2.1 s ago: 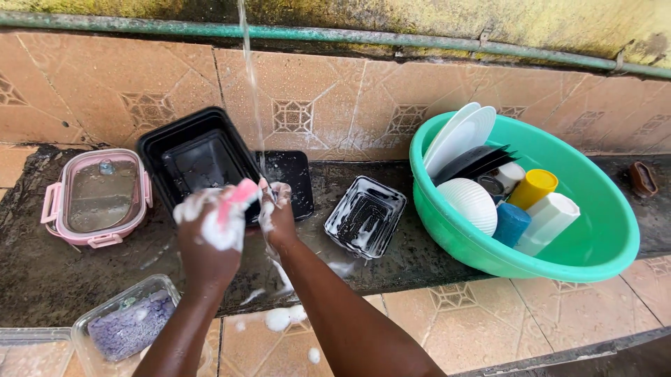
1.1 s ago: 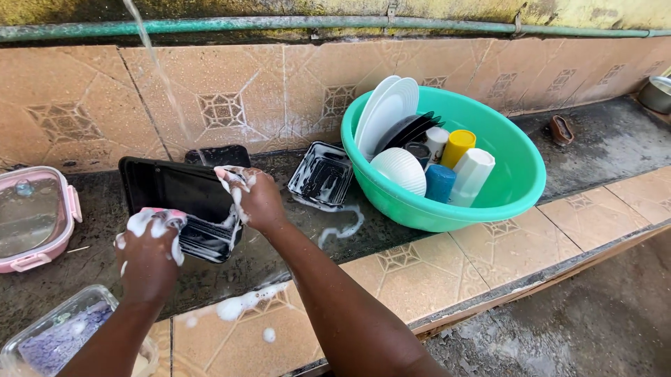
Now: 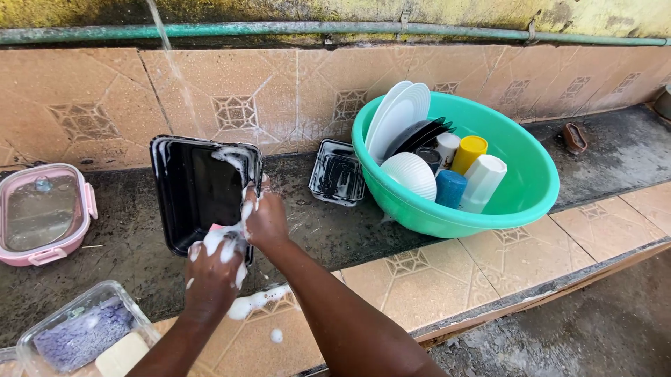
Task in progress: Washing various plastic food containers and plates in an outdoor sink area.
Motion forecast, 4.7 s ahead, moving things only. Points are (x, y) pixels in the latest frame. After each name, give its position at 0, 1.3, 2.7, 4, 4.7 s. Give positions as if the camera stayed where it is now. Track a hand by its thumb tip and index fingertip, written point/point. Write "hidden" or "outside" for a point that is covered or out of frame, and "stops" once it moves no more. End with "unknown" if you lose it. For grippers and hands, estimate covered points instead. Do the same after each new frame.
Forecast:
large black plastic food container: (206, 195) (207, 208) (217, 229) (223, 237) (223, 238)
pink soapy sponge: (220, 235) (219, 233) (231, 233) (161, 160) (167, 164)
left hand: (226, 267)/(238, 249) (225, 253)/(225, 235) (242, 243)/(234, 227) (155, 152)/(164, 175) (204, 167)/(210, 164)
right hand: (251, 186)/(254, 191) (265, 164)/(263, 165) (275, 185)/(272, 196) (270, 195)/(262, 222) (271, 198)/(262, 218)

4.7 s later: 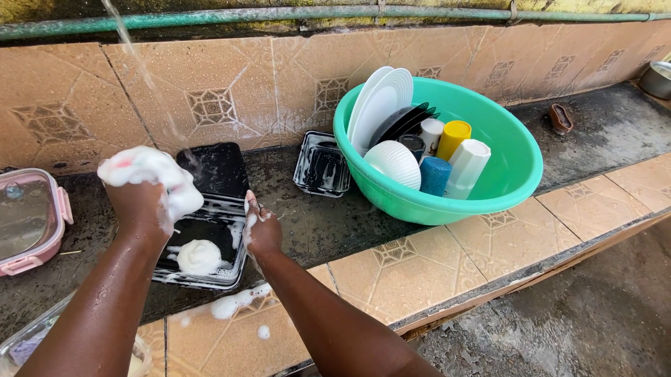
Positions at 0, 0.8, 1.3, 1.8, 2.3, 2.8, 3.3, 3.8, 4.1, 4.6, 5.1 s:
large black plastic food container: (201, 239) (207, 198) (196, 209) (201, 211) (207, 181) (187, 198) (183, 195) (177, 214) (184, 216) (196, 206) (205, 190)
pink soapy sponge: (128, 165) (237, 241) (183, 233) (195, 247) (214, 225) (207, 243) (215, 230) (211, 244) (193, 247) (190, 241) (227, 232)
left hand: (170, 167)/(177, 163) (244, 255)/(234, 226) (196, 246)/(185, 226) (204, 256)/(204, 237) (221, 237)/(215, 211) (223, 267)/(223, 250) (222, 236)/(215, 209) (235, 259)/(232, 237) (190, 258)/(187, 241) (189, 254)/(192, 234) (233, 243)/(215, 216)
right hand: (249, 194)/(241, 215) (264, 177)/(260, 181) (254, 173)/(252, 170) (255, 167)/(247, 180) (217, 199)/(230, 209) (230, 202)/(232, 210) (214, 193)/(234, 179) (226, 174)/(228, 182) (233, 171)/(233, 174) (225, 170)/(246, 161) (241, 202)/(229, 218)

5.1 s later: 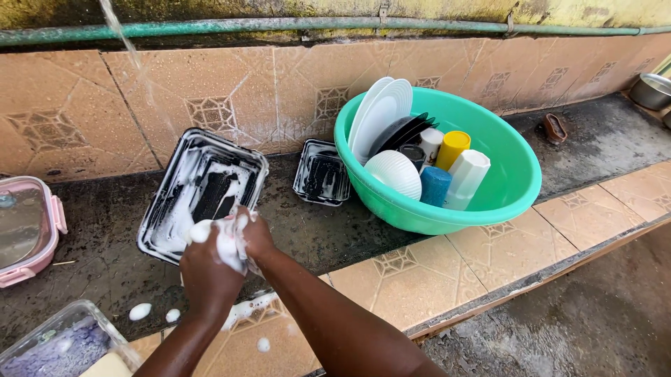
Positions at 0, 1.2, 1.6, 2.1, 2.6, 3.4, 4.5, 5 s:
large black plastic food container: (204, 195) (197, 214) (182, 223) (184, 232) (200, 220) (181, 226) (193, 220) (193, 211)
pink soapy sponge: (228, 238) (189, 229) (231, 236) (224, 227) (174, 222) (184, 212) (241, 248) (175, 235)
left hand: (233, 249)/(215, 222) (197, 237)/(174, 215) (239, 256)/(227, 227) (228, 240)/(223, 221) (177, 226)/(177, 222) (181, 219)/(187, 205) (243, 258)/(249, 232) (189, 227)/(175, 220)
right hand: (241, 207)/(228, 223) (260, 191)/(258, 220) (252, 193)/(243, 208) (244, 186)/(234, 201) (245, 174)/(244, 174) (241, 180)/(231, 181) (251, 169)/(246, 169) (251, 163)/(240, 168)

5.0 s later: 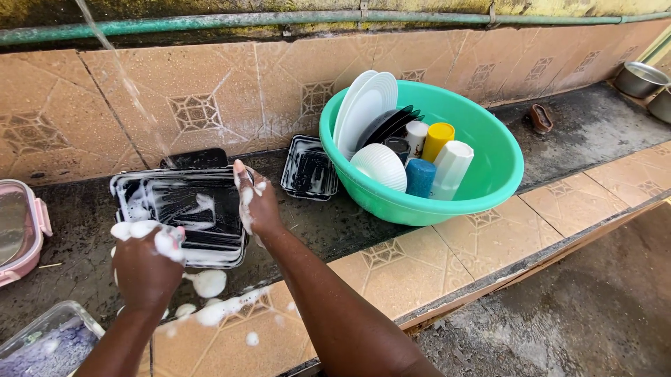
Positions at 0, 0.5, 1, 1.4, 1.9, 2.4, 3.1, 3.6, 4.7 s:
large black plastic food container: (182, 216) (170, 224) (183, 233) (183, 239) (185, 235) (183, 214) (176, 215) (175, 237) (168, 238)
pink soapy sponge: (166, 240) (162, 218) (215, 225) (226, 227) (200, 218) (161, 223) (172, 216) (232, 233) (227, 232)
left hand: (180, 232)/(166, 225) (179, 235)/(148, 215) (218, 251)/(209, 228) (218, 240)/(221, 217) (194, 228)/(192, 207) (169, 212)/(166, 210) (174, 225)/(167, 217) (218, 240)/(213, 220) (220, 241)/(228, 213)
right hand: (238, 165)/(229, 171) (224, 173)/(223, 173) (237, 180)/(227, 186) (242, 182)/(235, 195) (234, 179)/(228, 187) (203, 169)/(210, 167) (233, 165)/(228, 166) (244, 178)/(230, 197) (237, 179)/(222, 188)

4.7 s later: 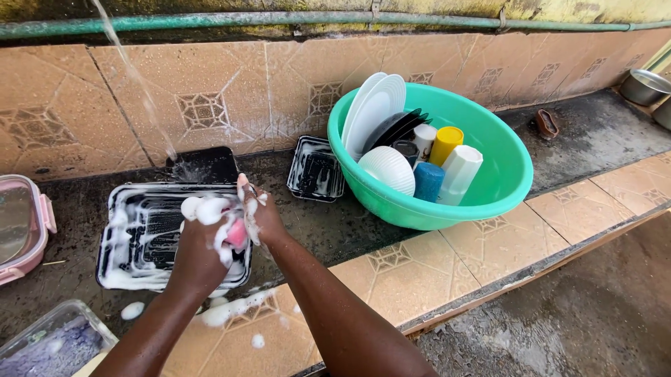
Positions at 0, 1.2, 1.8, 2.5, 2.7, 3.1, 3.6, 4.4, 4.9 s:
large black plastic food container: (173, 237) (200, 212) (204, 187) (189, 198) (203, 211) (213, 221) (213, 231) (222, 231) (224, 232)
pink soapy sponge: (233, 232) (212, 259) (225, 242) (210, 257) (167, 231) (120, 227) (143, 207) (175, 216) (173, 209)
left hand: (225, 242)/(235, 213) (203, 269)/(211, 243) (217, 251)/(220, 230) (219, 260)/(217, 232) (204, 230)/(192, 210) (143, 215)/(148, 216) (161, 193)/(136, 189) (187, 208)/(175, 189) (195, 200)/(176, 195)
right hand: (244, 179)/(228, 188) (254, 161)/(248, 163) (236, 200)/(224, 221) (223, 202)/(225, 193) (242, 176)/(242, 183) (286, 180)/(262, 192) (252, 183)/(265, 214) (259, 174)/(267, 208) (264, 171)/(276, 205)

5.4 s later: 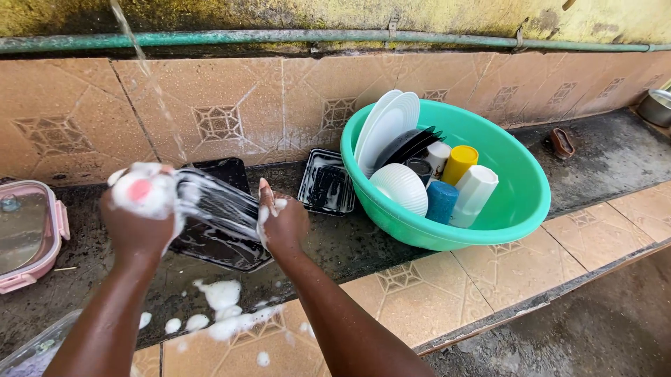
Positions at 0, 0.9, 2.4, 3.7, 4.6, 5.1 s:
large black plastic food container: (217, 219) (216, 217) (224, 206) (225, 233) (115, 310) (164, 277)
pink soapy sponge: (143, 192) (173, 193) (158, 200) (158, 256) (11, 362) outside
left hand: (168, 175)/(166, 170) (195, 182)/(192, 177) (181, 180)/(138, 166) (175, 255)/(163, 231) (100, 344)/(65, 316) (127, 296)/(114, 274)
right hand: (262, 183)/(268, 218) (261, 179)/(262, 215) (300, 192)/(274, 194) (282, 186)/(280, 207) (45, 341)/(101, 326) (111, 304)/(159, 302)

